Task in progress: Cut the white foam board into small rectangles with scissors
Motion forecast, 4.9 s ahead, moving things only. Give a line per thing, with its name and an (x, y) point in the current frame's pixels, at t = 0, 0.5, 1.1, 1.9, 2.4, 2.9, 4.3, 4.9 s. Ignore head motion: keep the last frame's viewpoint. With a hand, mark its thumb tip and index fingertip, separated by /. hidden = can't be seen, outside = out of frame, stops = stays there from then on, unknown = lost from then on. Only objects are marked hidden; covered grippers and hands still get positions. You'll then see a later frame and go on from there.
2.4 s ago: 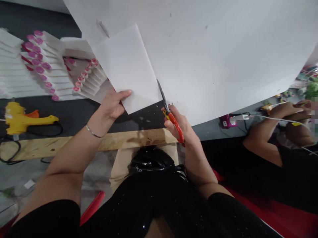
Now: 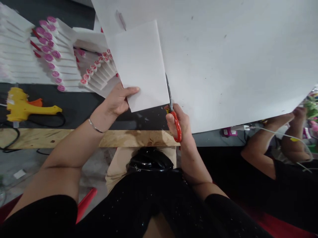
red and yellow handled scissors: (172, 109) (174, 105) (172, 104) (173, 106) (173, 103) (174, 100) (171, 97) (169, 88)
large white foam board: (211, 36) (221, 24) (218, 22) (220, 19) (233, 19) (224, 24) (225, 16) outside
small glossy white rectangle: (141, 66) (141, 63) (140, 62) (140, 64) (143, 74) (143, 67) (140, 68) (138, 69)
right hand: (164, 112)/(164, 111) (168, 108)/(166, 112) (168, 108)/(172, 114) (166, 109)/(162, 111) (164, 105)/(166, 109) (163, 104)/(167, 104) (166, 98)/(166, 105) (154, 92)/(163, 96)

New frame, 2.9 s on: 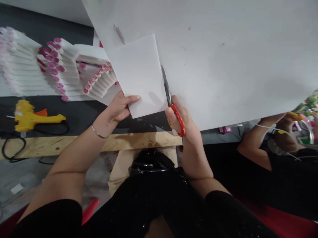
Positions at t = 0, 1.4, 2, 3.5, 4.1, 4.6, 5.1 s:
red and yellow handled scissors: (170, 102) (167, 100) (164, 93) (162, 83) (162, 82) (161, 80) (160, 79)
large white foam board: (204, 40) (205, 33) (212, 11) (203, 13) (203, 11) (206, 14) (203, 17)
left hand: (143, 99)/(141, 90) (140, 98)/(138, 88) stops
right hand: (160, 107)/(164, 107) (163, 102)/(163, 108) (151, 97)/(160, 100) (150, 83)/(158, 93) (153, 80)/(161, 92) (147, 81)/(157, 88) (148, 77)/(163, 91)

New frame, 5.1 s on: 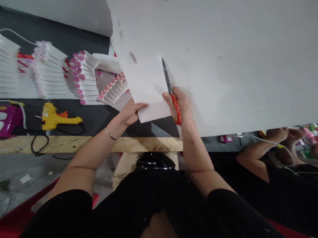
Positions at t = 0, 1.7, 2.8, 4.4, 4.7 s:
red and yellow handled scissors: (171, 92) hidden (218, 123) hidden (215, 112)
large white foam board: (213, 45) (238, 34) outside outside hidden
small glossy white rectangle: (148, 89) (150, 84) (148, 37) outside outside
left hand: (150, 105)/(149, 98) (148, 101)/(145, 90) (144, 66)/(139, 50) outside (191, 27)/outside

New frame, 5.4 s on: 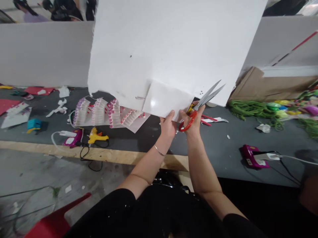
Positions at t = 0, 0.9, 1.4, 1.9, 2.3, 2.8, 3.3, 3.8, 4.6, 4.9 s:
red and yellow handled scissors: (197, 107) (200, 106) (200, 105) (203, 104) (203, 103) (202, 103) (201, 104) (215, 111) (184, 144) (183, 141)
large white foam board: (174, 40) (172, 69) (170, 68) (172, 74) (172, 77) (172, 79) (172, 78) (170, 79) (173, 77) (175, 74)
small glossy white rectangle: (167, 102) (177, 110) (177, 109) (180, 109) (181, 109) (180, 108) (180, 108) (197, 114) (203, 132) (203, 132)
left hand: (175, 109)/(168, 103) (163, 119)/(159, 119) (164, 118)/(159, 118) (165, 119)/(160, 117) (166, 119)/(162, 120) (165, 119)/(162, 122) (164, 118)/(161, 122) (161, 119)/(160, 122) (172, 121)/(170, 124) (176, 121)/(173, 125)
right hand: (178, 110)/(191, 104) (186, 111)/(195, 106) (186, 109)/(195, 105) (188, 109)/(197, 105) (188, 110)/(197, 104) (188, 109)/(197, 104) (188, 110)/(195, 104) (202, 114)/(208, 111) (179, 147)/(179, 149) (177, 143)/(176, 145)

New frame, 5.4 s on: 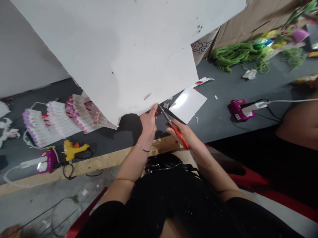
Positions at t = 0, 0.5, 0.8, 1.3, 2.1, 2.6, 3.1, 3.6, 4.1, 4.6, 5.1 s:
red and yellow handled scissors: (170, 123) (170, 122) (169, 122) (169, 121) (169, 120) (167, 117) (165, 115) (163, 112) (162, 110) (161, 109) (159, 107)
large white foam board: (133, 34) (134, 35) (135, 35) (137, 38) (140, 44) (142, 45) (143, 44) (142, 42) (142, 41) (140, 39) (136, 23)
right hand: (162, 130)/(166, 128) (162, 128)/(166, 128) (162, 127)/(163, 126) (161, 127)/(162, 124) (161, 126)/(163, 124) (160, 123)/(160, 121) (158, 119)/(159, 118) (155, 116)/(157, 116) (154, 114)/(156, 119) (152, 112)/(154, 117) (154, 108)/(156, 114)

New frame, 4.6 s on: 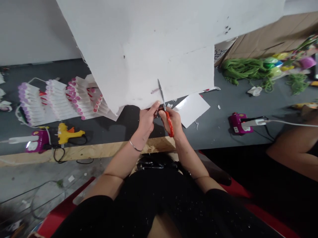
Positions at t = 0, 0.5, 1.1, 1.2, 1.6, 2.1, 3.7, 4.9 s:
red and yellow handled scissors: (165, 108) (163, 105) (162, 103) (162, 102) (163, 99) (161, 97) (173, 105) (166, 91)
large white foam board: (159, 30) (159, 13) outside outside outside outside outside outside
left hand: (161, 99)/(155, 112) (161, 98)/(154, 111) (162, 98)/(153, 109) (162, 97)/(154, 109) (162, 99)/(155, 108) (159, 96)/(153, 108) (155, 96)/(154, 98) (161, 99)/(159, 97)
right hand: (156, 109)/(157, 115) (159, 106)/(159, 112) (154, 103)/(158, 111) (154, 102)/(159, 111) (153, 100)/(161, 112) (152, 97)/(160, 109) (168, 107)/(175, 117) (158, 91)/(163, 102)

